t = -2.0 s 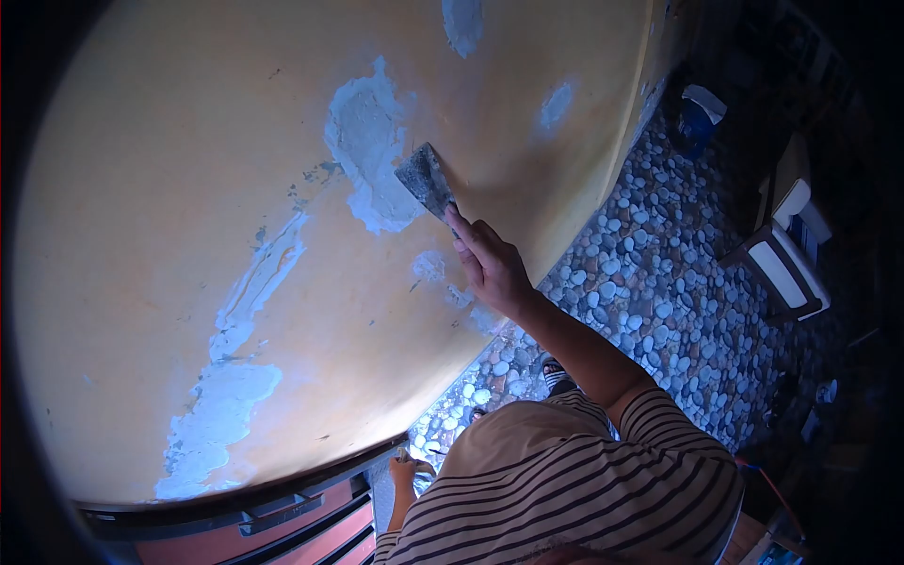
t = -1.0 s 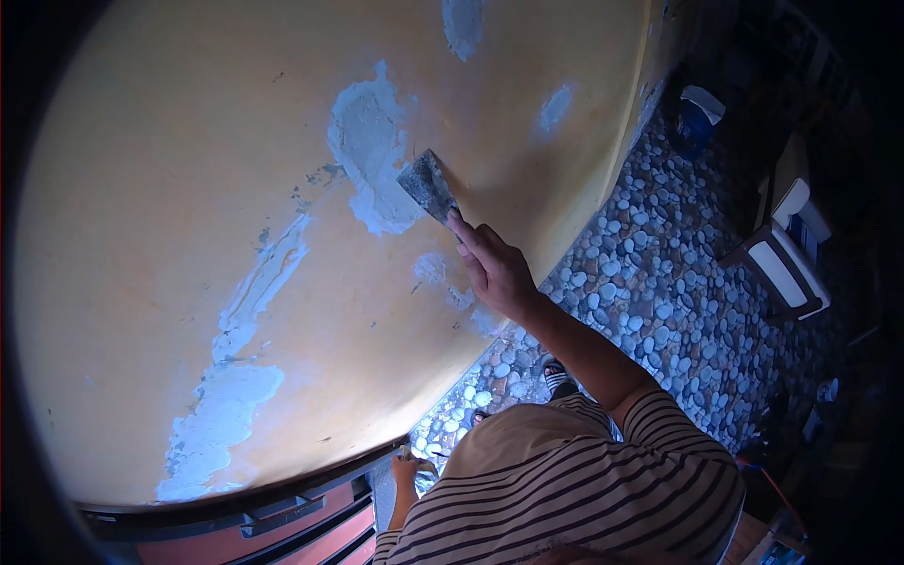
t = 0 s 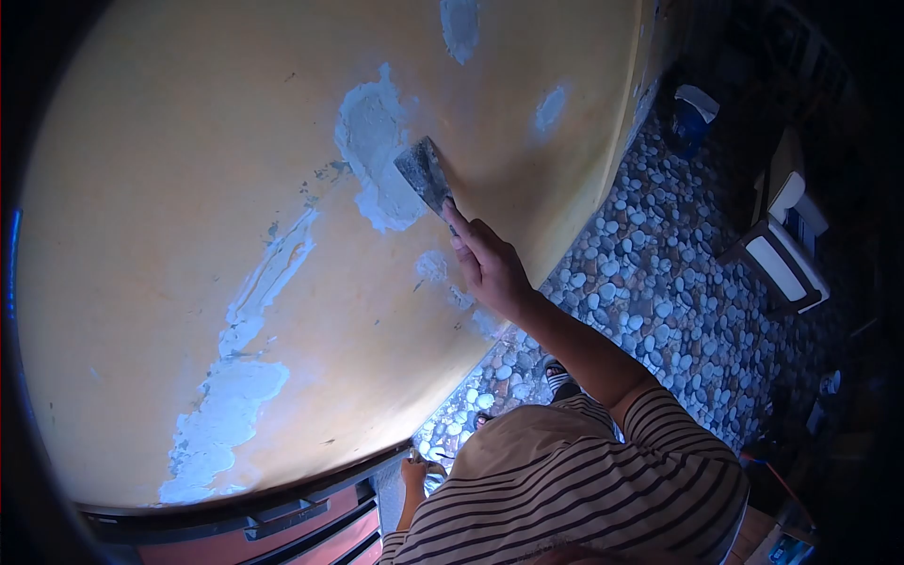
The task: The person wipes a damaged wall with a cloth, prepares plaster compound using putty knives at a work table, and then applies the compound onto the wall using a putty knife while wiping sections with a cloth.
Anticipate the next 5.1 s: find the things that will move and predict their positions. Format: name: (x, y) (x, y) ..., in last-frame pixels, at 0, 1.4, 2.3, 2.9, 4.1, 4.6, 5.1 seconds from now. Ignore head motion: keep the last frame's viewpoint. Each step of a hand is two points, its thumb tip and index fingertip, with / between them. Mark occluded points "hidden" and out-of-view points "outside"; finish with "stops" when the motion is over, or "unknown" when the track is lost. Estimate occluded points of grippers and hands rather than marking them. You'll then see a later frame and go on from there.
metal putty knife with dark handle: (432, 189) (422, 136) (459, 232) (442, 212) (449, 224) (439, 204) (427, 172)
plaster-stained cloth: (427, 465) (424, 460) (423, 468) (421, 465) (419, 459) (422, 458) (423, 428)
left hand: (421, 462)/(414, 459) (421, 457)/(412, 454) (417, 461)/(408, 461) (415, 460)/(407, 457) (413, 456)/(404, 454) (416, 456)/(409, 452) (423, 426)/(408, 423)
right hand: (457, 249)/(450, 209) (449, 200)/(440, 152) (477, 276)/(472, 243) (458, 259)/(455, 227) (467, 265)/(460, 233) (461, 252)/(453, 218) (453, 226)/(447, 185)

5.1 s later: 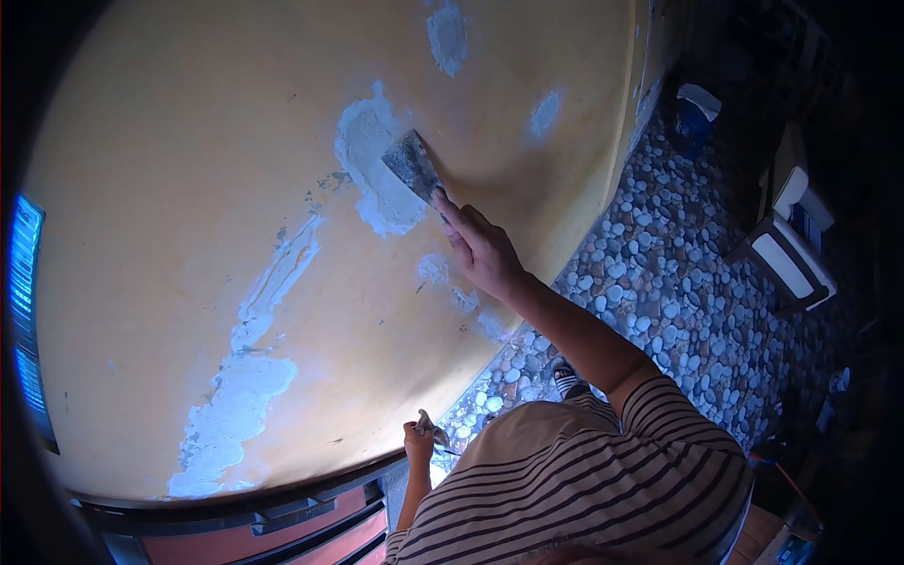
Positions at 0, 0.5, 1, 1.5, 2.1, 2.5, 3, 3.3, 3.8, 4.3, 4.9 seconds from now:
metal putty knife with dark handle: (422, 179) (540, 181) (552, 231) (548, 223) (541, 231) (470, 265) (422, 249) (432, 260) (406, 225) stops
plaster-stained cloth: (429, 428) (407, 359) (364, 109) (350, 53) (334, 208) (360, 320) (374, 401) (380, 402) (395, 397) (400, 397) (404, 391)
left hand: (429, 426)/(415, 424) (411, 374)/(397, 359) (396, 146)/(402, 101) (352, 88)/(364, 54) (373, 231)/(377, 200) (392, 329)/(385, 308) (379, 405)/(366, 392) (386, 410)/(372, 396) (401, 406)/(388, 392) (404, 405)/(392, 391) (407, 396)/(397, 382)
right hand: (448, 229)/(440, 191) (555, 206)/(534, 190) (562, 258)/(554, 240) (559, 247)/(550, 232) (554, 256)/(545, 241) (498, 293)/(492, 258) (447, 279)/(446, 256) (452, 289)/(451, 266) (431, 261)/(432, 230) (425, 255)/(427, 219) (429, 249)/(429, 211)

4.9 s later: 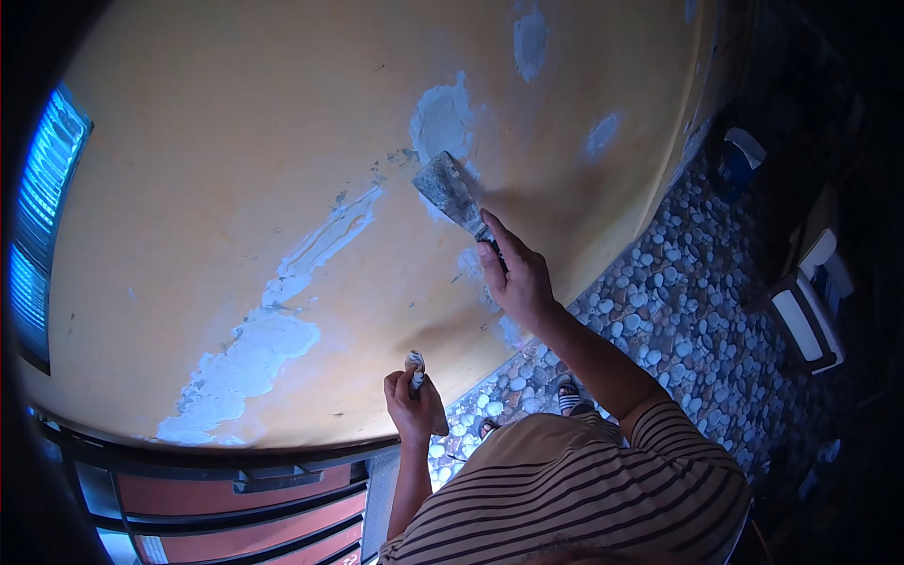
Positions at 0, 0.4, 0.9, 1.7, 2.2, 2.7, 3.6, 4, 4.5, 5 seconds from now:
metal putty knife with dark handle: (462, 208) (457, 197) (456, 192) (448, 185) (402, 206) (408, 178) (516, 180) (511, 156) (510, 147) (500, 122)
right hand: (479, 242)/(487, 205) (475, 236)/(483, 197) (471, 234)/(481, 194) (466, 232)/(476, 194) (394, 248)/(397, 254) (396, 210)/(396, 223) (528, 211)/(519, 215) (523, 193)/(525, 181) (522, 176)/(527, 161) (520, 161)/(524, 144)

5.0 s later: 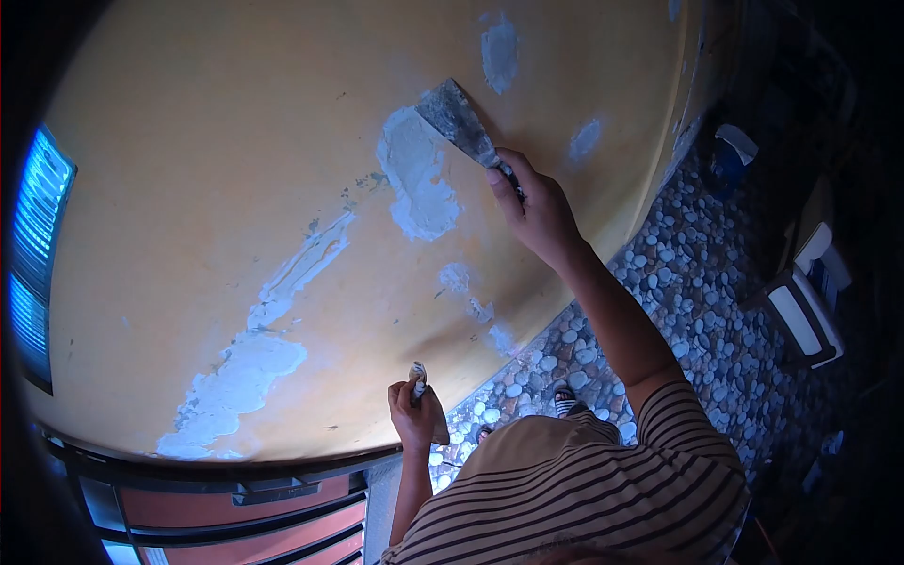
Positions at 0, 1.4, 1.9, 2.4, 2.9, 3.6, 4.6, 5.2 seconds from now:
metal putty knife with dark handle: (470, 138) (486, 248) (487, 233) (468, 238) (458, 246) (460, 238) (543, 257) (540, 245)
plaster-stained cloth: (421, 387) (416, 389) (419, 384) (421, 385) (418, 387) (417, 374) (425, 204) (422, 250)
left hand: (424, 394)/(416, 380) (418, 395)/(412, 382) (421, 391)/(415, 377) (423, 390)/(417, 377) (419, 394)/(413, 380) (419, 381)/(411, 363) (442, 237)/(448, 202) (449, 271)/(458, 242)
right hand: (492, 177)/(496, 159) (497, 269)/(501, 255) (503, 246)/(504, 229) (489, 256)/(491, 239) (471, 267)/(478, 250) (473, 265)/(479, 246) (557, 278)/(554, 271) (554, 267)/(550, 261)

